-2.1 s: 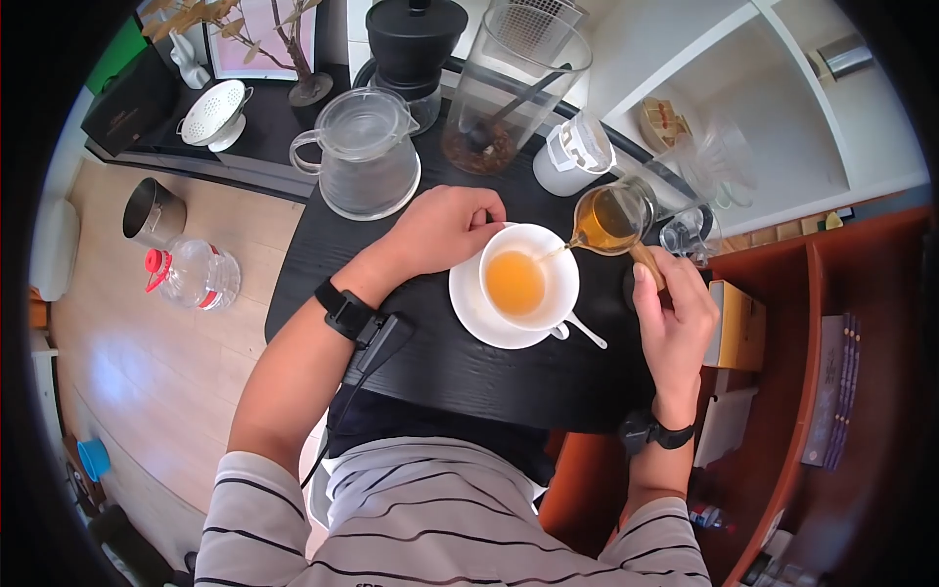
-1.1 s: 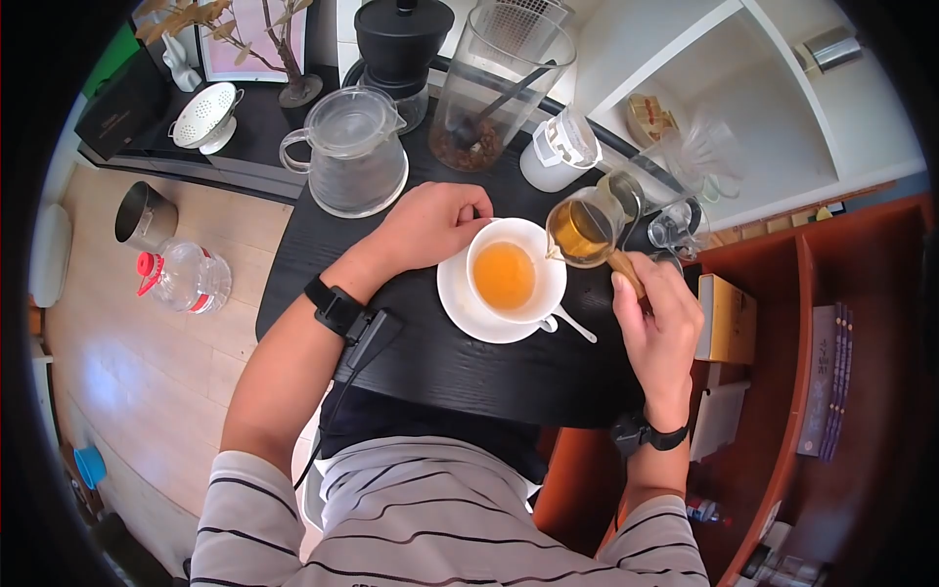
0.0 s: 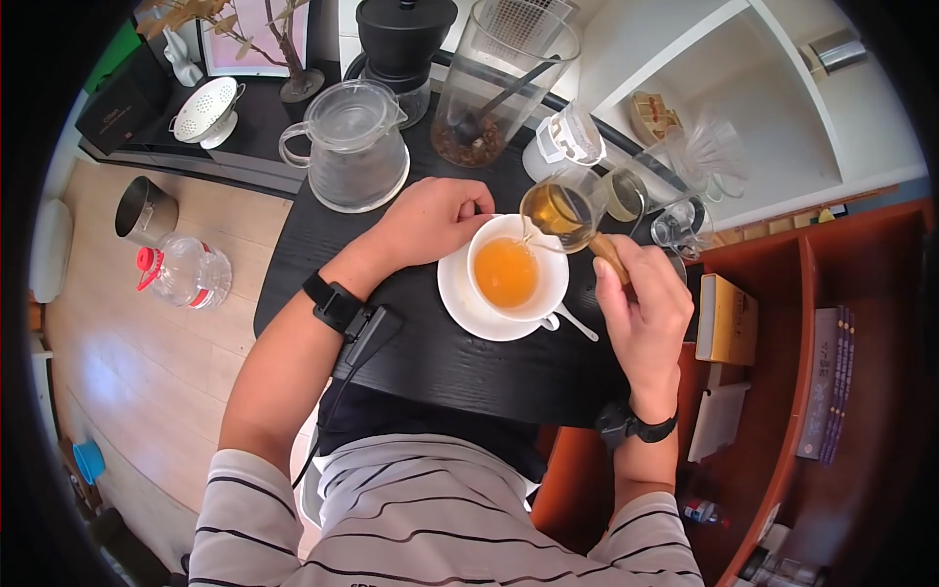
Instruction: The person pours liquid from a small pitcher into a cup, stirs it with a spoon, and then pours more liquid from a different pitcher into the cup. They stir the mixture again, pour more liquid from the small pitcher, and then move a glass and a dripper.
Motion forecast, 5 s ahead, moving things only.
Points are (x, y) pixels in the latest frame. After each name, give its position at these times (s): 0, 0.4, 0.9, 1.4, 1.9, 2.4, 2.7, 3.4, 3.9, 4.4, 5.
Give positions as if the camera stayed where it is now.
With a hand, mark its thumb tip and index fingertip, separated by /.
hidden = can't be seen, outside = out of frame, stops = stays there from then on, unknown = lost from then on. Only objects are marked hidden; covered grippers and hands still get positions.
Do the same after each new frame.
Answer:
small glass pitcher with wooden handle: (565, 210) (590, 240) (607, 210) (606, 220) (611, 231) (599, 240) (595, 232) stops
white spoon: (575, 321) (575, 321) (575, 321) (575, 321) (575, 321) (575, 321) (575, 321) (592, 284) (559, 256) (574, 276) (569, 249)
right hand: (598, 263)/(613, 237) (613, 290)/(626, 265) (632, 266)/(647, 240) (625, 277)/(645, 251) (619, 284)/(630, 262) (614, 272)/(606, 272) (602, 298)/(614, 292) (610, 301)/(618, 295) (574, 250)/(568, 242) (584, 264)/(579, 255) (590, 262)/(584, 256)

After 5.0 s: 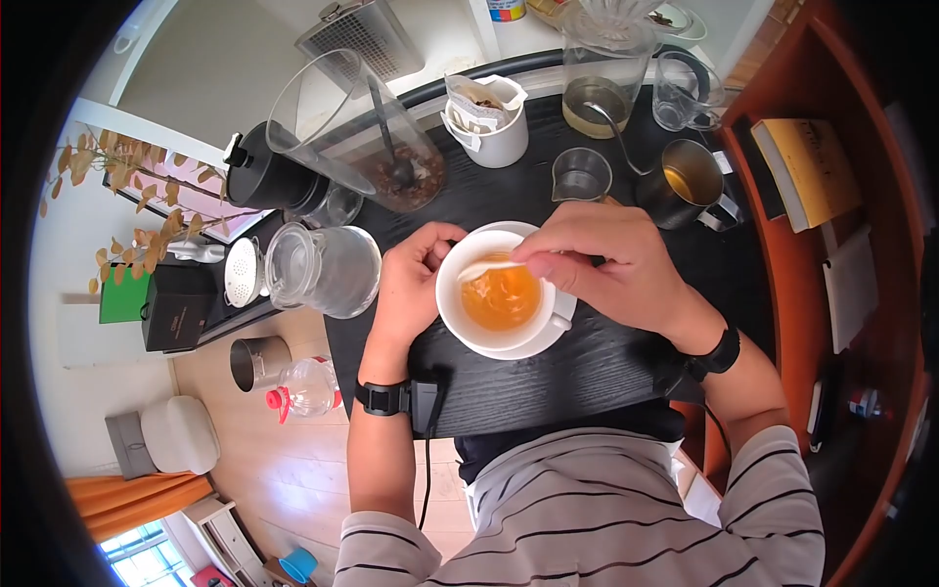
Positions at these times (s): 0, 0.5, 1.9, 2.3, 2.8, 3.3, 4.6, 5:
white spoon: (494, 267) (505, 254) (531, 254) (520, 250) (534, 274) (537, 269) (532, 279) (519, 284)
right hand: (533, 260)/(528, 253) (539, 254)/(533, 247) (557, 245)/(552, 233) (548, 248)/(551, 238) (535, 257)/(535, 250) (537, 252)/(534, 243) (551, 259)/(577, 259) (555, 244)/(583, 272)

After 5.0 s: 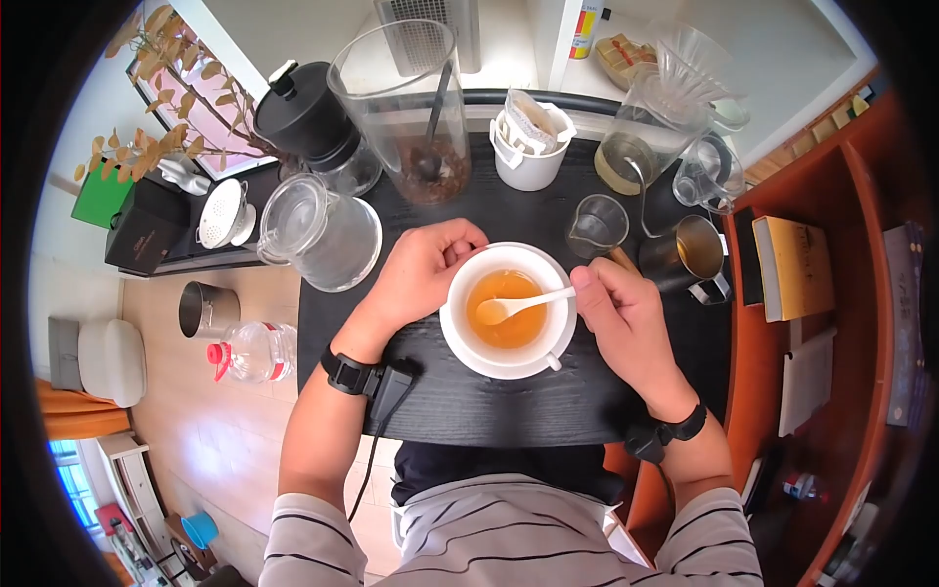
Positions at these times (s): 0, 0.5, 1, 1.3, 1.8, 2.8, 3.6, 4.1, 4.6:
white spoon: (528, 302) (535, 281) (538, 279) (529, 309) (559, 261) (562, 259) (535, 308) (562, 268) (536, 313)
right hand: (572, 274)/(585, 308) (603, 250)/(601, 299) (576, 289)/(597, 295) (573, 274)/(583, 307) (623, 260)/(622, 280) (636, 251)/(625, 277) (592, 268)/(590, 304) (602, 289)/(620, 286) (586, 272)/(588, 306)

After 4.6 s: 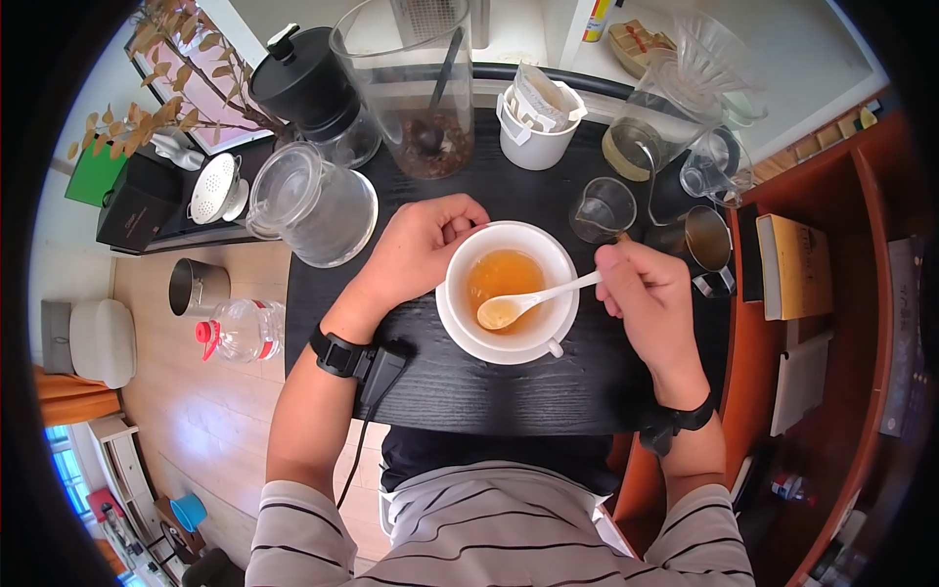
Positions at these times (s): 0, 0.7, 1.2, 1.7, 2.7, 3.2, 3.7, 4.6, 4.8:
white spoon: (540, 296) (541, 270) (563, 269) (538, 278) (540, 270) (556, 294) (555, 260) (554, 260) (538, 291)
right hand: (594, 257)/(594, 292) (576, 283)/(598, 284) (644, 250)/(625, 267) (571, 283)/(591, 286) (575, 284)/(596, 283) (619, 252)/(612, 287) (591, 282)/(611, 276) (595, 271)/(610, 278) (577, 275)/(592, 291)

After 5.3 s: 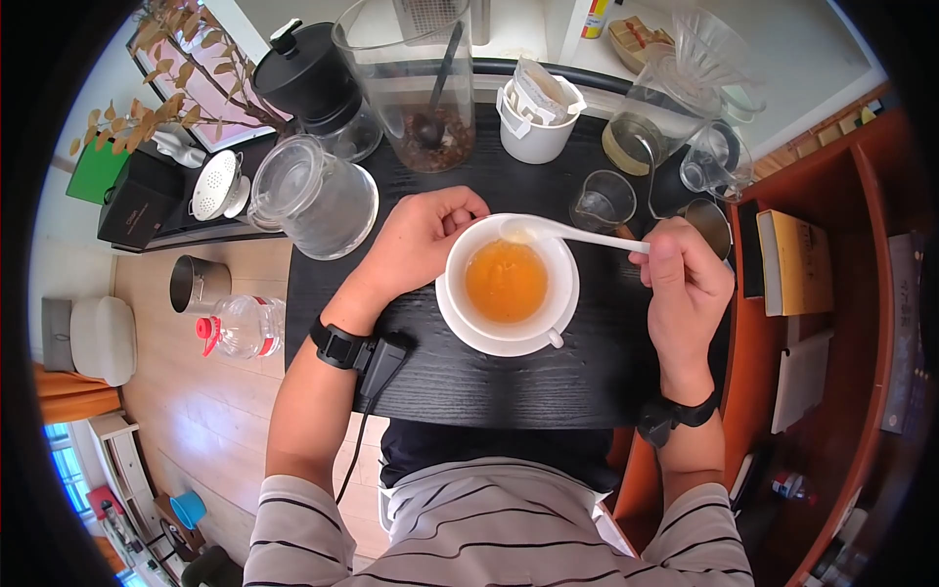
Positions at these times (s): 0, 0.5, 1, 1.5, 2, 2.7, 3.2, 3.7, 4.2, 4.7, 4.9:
white spoon: (569, 233) (537, 274) (557, 259) (539, 266) (554, 250) (531, 287) (549, 270) (637, 301) (608, 307) stops
right hand: (647, 234)/(631, 251) (576, 264)/(588, 275) (637, 238)/(623, 264) (580, 263)/(594, 270) (632, 228)/(613, 258) (584, 261)/(589, 280) (610, 276)/(602, 264) (694, 323)/(684, 307) (643, 315)/(639, 302) (625, 325)/(627, 308) (625, 324)/(631, 306)

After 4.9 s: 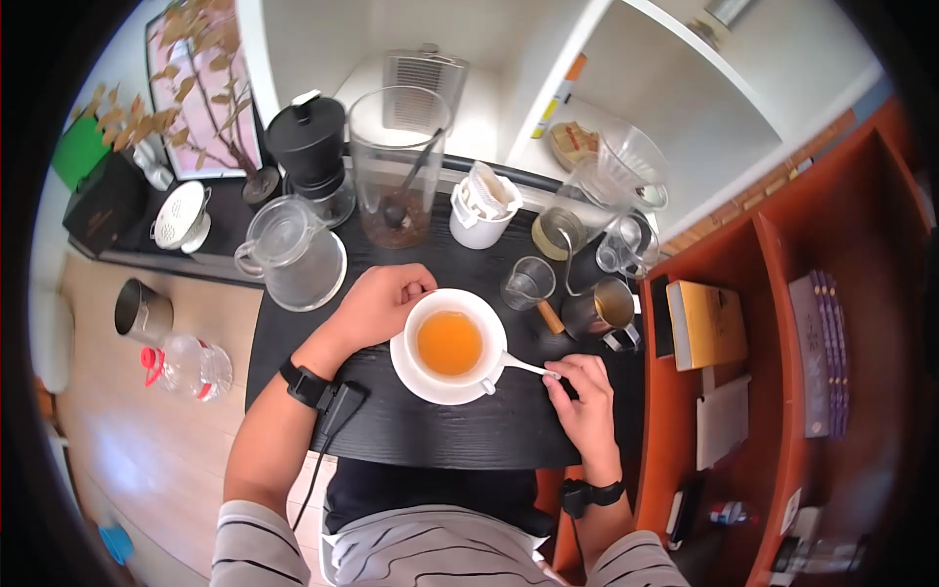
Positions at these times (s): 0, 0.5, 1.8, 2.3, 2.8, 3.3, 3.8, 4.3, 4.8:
left hand: (433, 307)/(429, 297) (427, 308)/(426, 295) (381, 311)/(383, 313) (384, 312)/(384, 314) (381, 313)/(383, 315) (380, 319)/(382, 317) (383, 320)/(387, 316) (393, 351)/(388, 331) (400, 355)/(391, 325)
right hand: (547, 378)/(551, 364) (564, 376)/(572, 366) (576, 364)/(576, 359) (571, 360)/(571, 358) (567, 361)/(569, 358) (564, 362)/(566, 355) (564, 363)/(566, 356) (562, 365)/(565, 357) (548, 381)/(557, 365)

